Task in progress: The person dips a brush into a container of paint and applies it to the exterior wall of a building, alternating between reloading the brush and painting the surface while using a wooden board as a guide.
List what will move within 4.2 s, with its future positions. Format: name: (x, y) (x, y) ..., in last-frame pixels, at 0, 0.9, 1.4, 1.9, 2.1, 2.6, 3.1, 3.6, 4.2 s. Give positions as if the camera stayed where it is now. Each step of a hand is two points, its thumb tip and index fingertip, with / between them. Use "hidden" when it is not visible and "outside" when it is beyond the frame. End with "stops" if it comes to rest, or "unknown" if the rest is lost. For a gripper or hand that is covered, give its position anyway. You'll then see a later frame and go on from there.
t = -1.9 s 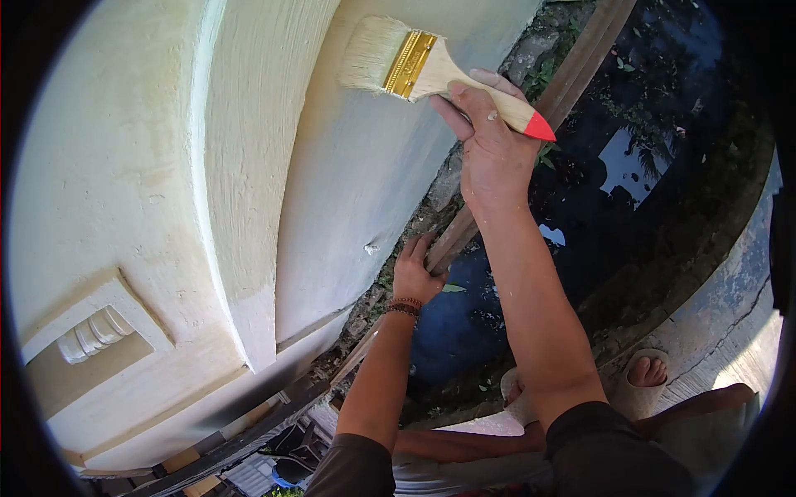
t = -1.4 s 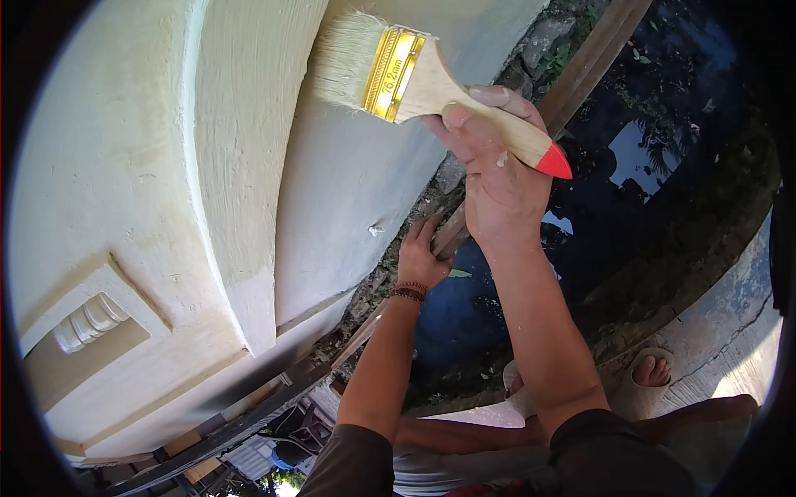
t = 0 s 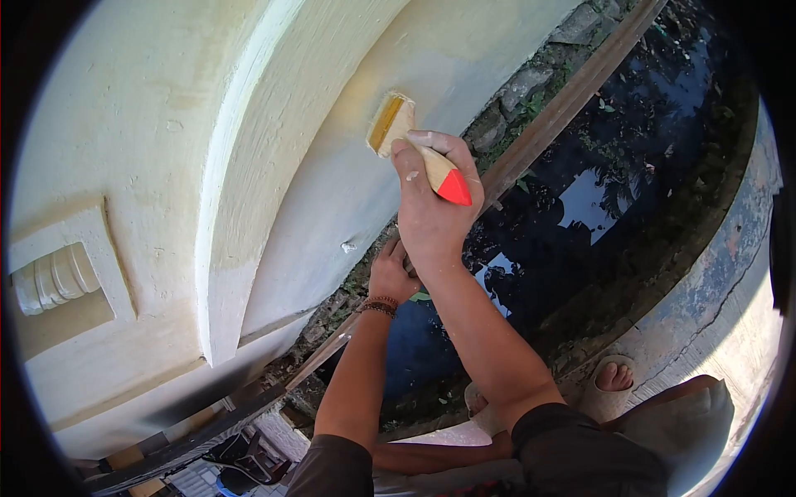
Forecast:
wooden paintbrush with red tip: (413, 147) (487, 114) (485, 94) (512, 75) (513, 80) (505, 95) (498, 130) (486, 128) (462, 104)
right hand: (404, 151)/(415, 142) (499, 126)/(508, 123) (474, 95)/(480, 94) (521, 89)/(532, 85) (518, 79)/(528, 77) (495, 94)/(499, 91) (480, 132)/(487, 128) (481, 135)/(489, 130) (474, 126)/(485, 119)

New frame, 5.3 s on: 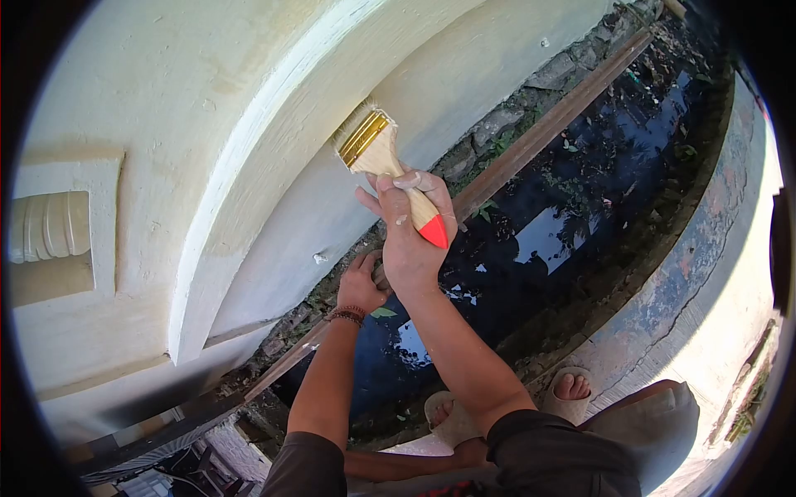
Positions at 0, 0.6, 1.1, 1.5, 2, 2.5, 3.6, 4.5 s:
wooden paintbrush with red tip: (387, 168) (356, 189) (429, 181) (437, 177) (430, 167) (445, 110) (482, 112) hidden
left hand: (386, 289)/(381, 254) (388, 286)/(379, 255) (385, 284)/(376, 252) (386, 286)/(377, 253) (387, 287)/(377, 253) (387, 285)/(378, 253) (386, 287)/(377, 255) (381, 296)/(367, 273)
right hand: (388, 187)/(400, 178) (359, 207)/(370, 200) (420, 183)/(425, 180) (437, 181)/(444, 178) (426, 174)/(435, 171) (439, 117)/(453, 112) (476, 111)/(482, 109) unknown

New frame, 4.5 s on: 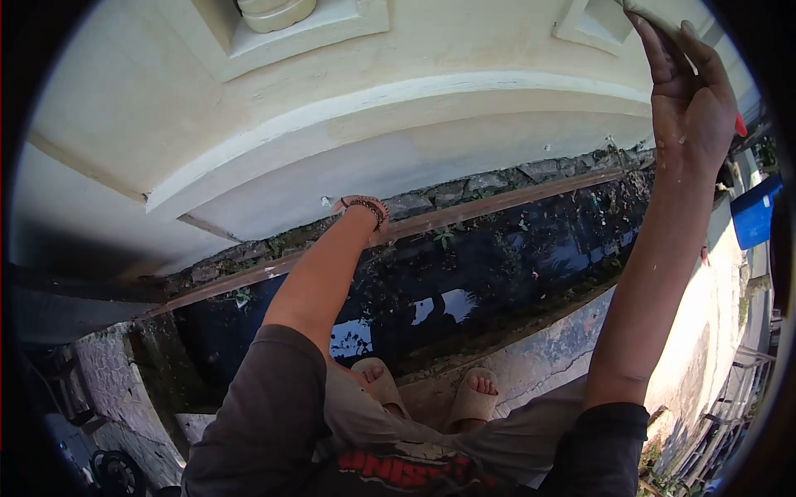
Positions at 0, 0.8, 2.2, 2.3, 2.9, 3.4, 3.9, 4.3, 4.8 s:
wooden paintbrush with red tip: (696, 68) (749, 150) (345, 230) (315, 241) (306, 243) (334, 288) (340, 272) (346, 251) (388, 239)
cream ribbed plastic paint container: (276, 11) (299, 1) (339, 217) (326, 231) (316, 230) (335, 242) (324, 206) (325, 205) (365, 231)
left hand: (376, 245)/(366, 228) outside (361, 238)/(259, 213) (352, 236)/(238, 230) (349, 236)/(232, 228) (352, 238)/(246, 228) (358, 261)/(274, 199) (351, 263)/(278, 202) (364, 284)/(310, 212)

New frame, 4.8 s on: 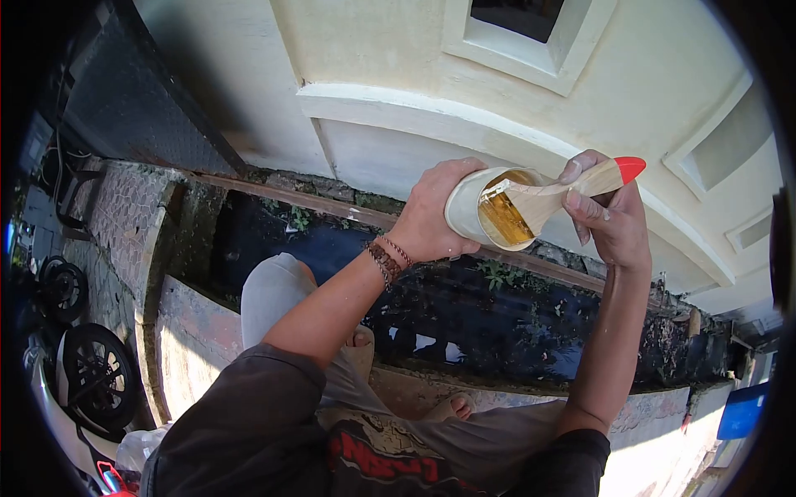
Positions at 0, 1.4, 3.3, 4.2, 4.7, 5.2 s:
wooden paintbrush with red tip: (553, 196) (579, 192) (629, 242) (512, 211) (515, 209) (518, 200)
cream ribbed plastic paint container: (495, 209) (491, 191) hidden (515, 11) stops
left hand: (477, 241)/(483, 168) (491, 241)/(487, 160) (529, 61)/(509, 14) (382, 235)/(404, 215) stops
right hand: (563, 197)/(566, 179) (576, 205)/(593, 182) (642, 248)/(629, 250) (509, 222)/(515, 216) (511, 215)/(518, 211) (512, 209)/(518, 206)

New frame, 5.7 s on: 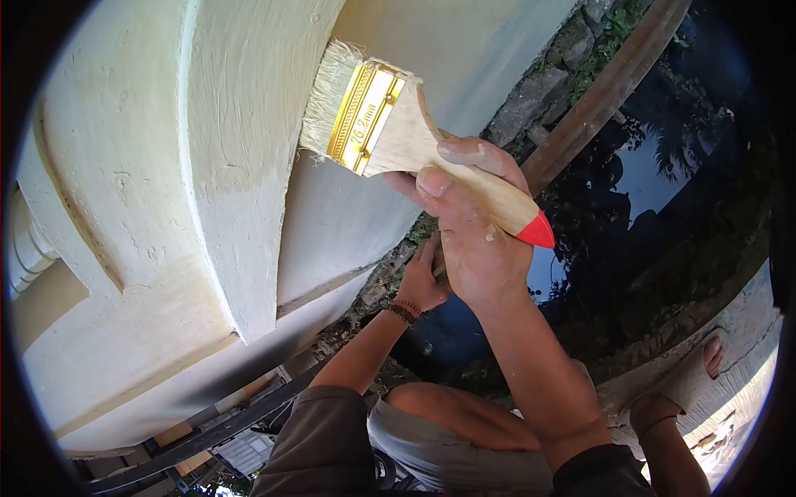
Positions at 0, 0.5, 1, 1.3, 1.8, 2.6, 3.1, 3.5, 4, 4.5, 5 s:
wooden paintbrush with red tip: (417, 139) (448, 168) (389, 180) (375, 210) (454, 195) (476, 182) (425, 130) (431, 135) (493, 159) (452, 86) (453, 64)
right hand: (445, 174)/(455, 137) (451, 198)/(463, 170) (405, 218)/(413, 196) (394, 237)/(400, 216) (449, 210)/(458, 197) (454, 190)/(465, 180) (439, 164)/(447, 144) (412, 145)/(418, 126) (471, 165)/(475, 155) (473, 120)/(480, 102) (450, 84)/(450, 56)

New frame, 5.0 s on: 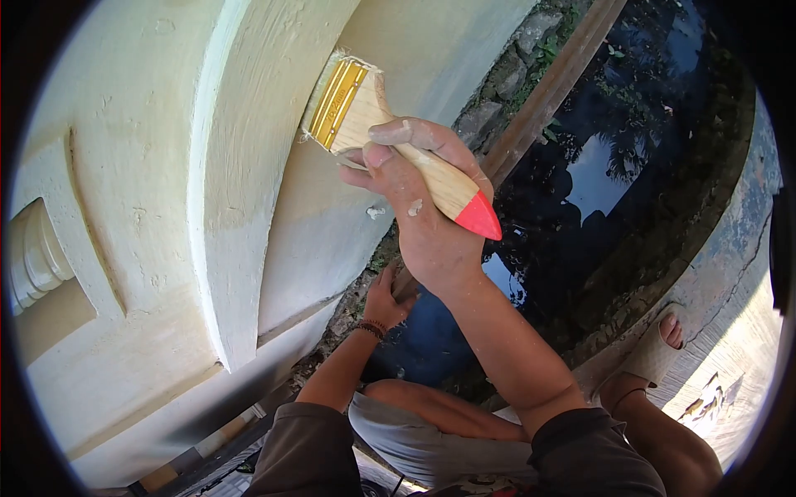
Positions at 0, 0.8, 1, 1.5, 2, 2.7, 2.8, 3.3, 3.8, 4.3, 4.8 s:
wooden paintbrush with red tip: (386, 134) (458, 112) (469, 113) (445, 148) (386, 190) (354, 203) (393, 170) (404, 117) (470, 48) (467, 54) (532, 88)
right hand: (384, 148)/(384, 129) (456, 122)/(457, 108) (451, 118)/(453, 107) (431, 155)/(435, 145) (389, 211)/(388, 202) (361, 221)/(357, 208) (394, 193)/(394, 180) (410, 132)/(412, 112) (463, 52)/(465, 38) (469, 58)/(469, 44) (528, 79)/(525, 76)

